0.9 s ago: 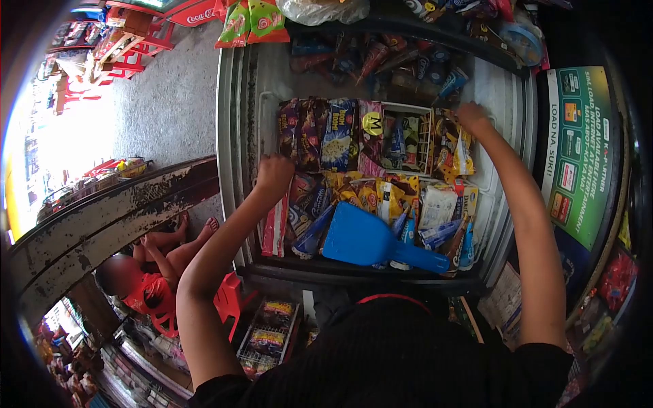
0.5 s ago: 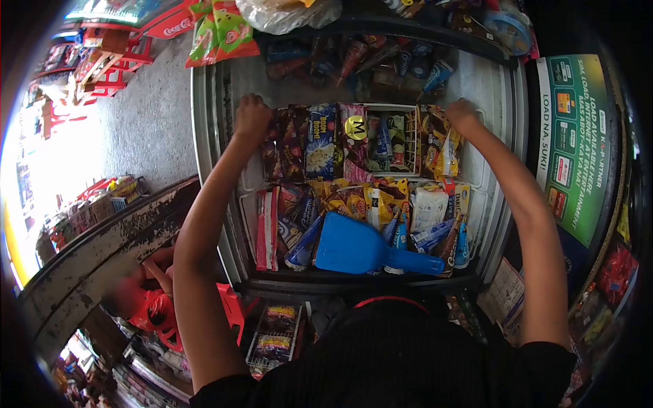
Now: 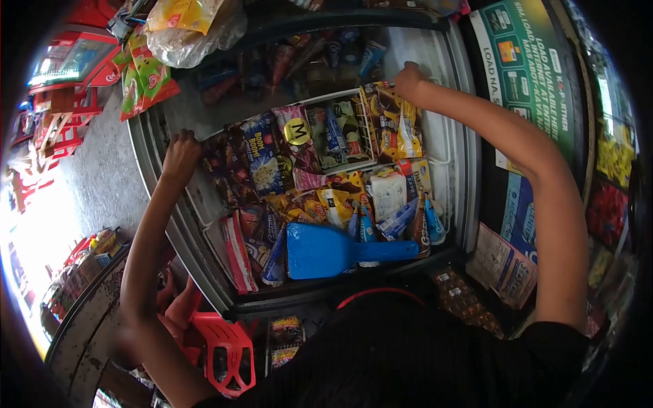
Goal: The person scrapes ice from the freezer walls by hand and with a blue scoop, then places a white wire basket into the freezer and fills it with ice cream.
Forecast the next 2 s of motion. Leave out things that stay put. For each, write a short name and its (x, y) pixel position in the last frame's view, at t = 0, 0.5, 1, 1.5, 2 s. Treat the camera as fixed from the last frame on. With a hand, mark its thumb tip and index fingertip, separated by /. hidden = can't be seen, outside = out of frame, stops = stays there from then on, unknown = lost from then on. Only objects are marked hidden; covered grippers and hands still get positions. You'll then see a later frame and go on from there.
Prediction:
left hand: (191, 150)/(192, 149) (195, 154)/(194, 151) (206, 156)/(197, 148) (210, 157)/(199, 145) (203, 153)/(199, 146)

